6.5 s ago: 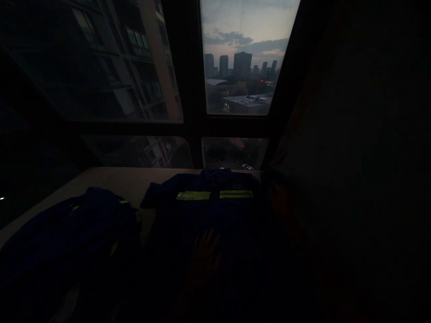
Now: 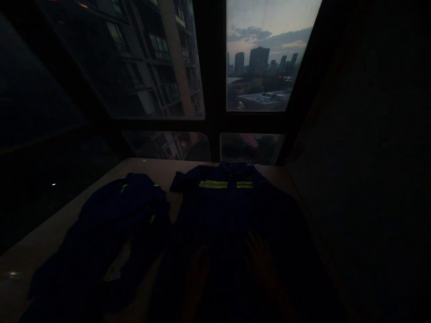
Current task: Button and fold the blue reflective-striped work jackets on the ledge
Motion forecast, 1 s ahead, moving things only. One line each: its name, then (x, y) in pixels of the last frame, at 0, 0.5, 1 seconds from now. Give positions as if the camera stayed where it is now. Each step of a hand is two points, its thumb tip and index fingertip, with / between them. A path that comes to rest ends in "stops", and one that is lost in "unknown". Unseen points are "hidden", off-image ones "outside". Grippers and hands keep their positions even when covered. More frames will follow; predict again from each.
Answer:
left hand: (207, 257)/(207, 250) (185, 224)/(182, 216) unknown
right hand: (247, 256)/(245, 241) (257, 256)/(254, 240) (257, 255)/(254, 240)

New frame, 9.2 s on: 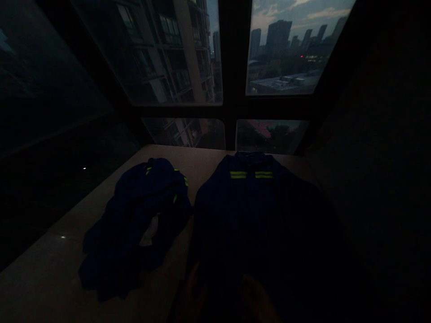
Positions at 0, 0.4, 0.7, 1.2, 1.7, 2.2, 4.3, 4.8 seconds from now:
left hand: (205, 284)/(199, 266) (198, 288)/(195, 271) (196, 289)/(196, 271) (190, 276)/(192, 263) (233, 210)/(232, 200) (235, 207)/(235, 196) (335, 279)/(316, 261) (322, 282)/(302, 261)
right hand: (238, 287)/(236, 282) (226, 291)/(221, 277) (218, 297)/(211, 279) (220, 305)/(215, 311) (281, 245)/(272, 232) (287, 246)/(279, 231) (336, 264)/(334, 257) unknown

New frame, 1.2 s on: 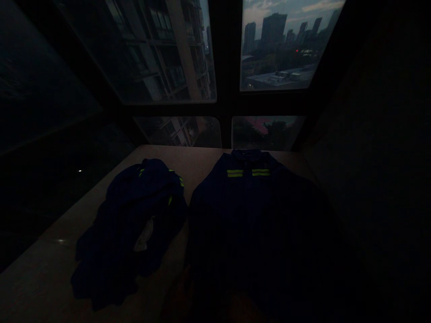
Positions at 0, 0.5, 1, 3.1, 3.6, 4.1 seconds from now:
left hand: (188, 279)/(190, 265) (230, 210)/(229, 199) (232, 206)/(231, 195) (333, 276)/(314, 257) (320, 278)/(299, 258) (295, 283)/(279, 259)
right hand: (219, 307)/(214, 313) (279, 243)/(270, 230) (285, 243)/(277, 229) (334, 261)/(332, 252) unknown

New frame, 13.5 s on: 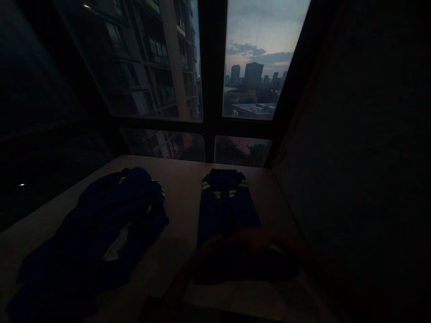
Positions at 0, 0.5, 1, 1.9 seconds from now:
blue work jacket with reflective stripes: (230, 229) (227, 214) stops
left hand: (224, 247)/(224, 239) (201, 217)/(204, 220) unknown
right hand: (236, 261)/(222, 251) (242, 202)/(241, 195) (252, 223)/(254, 222) (254, 223)/(254, 220)

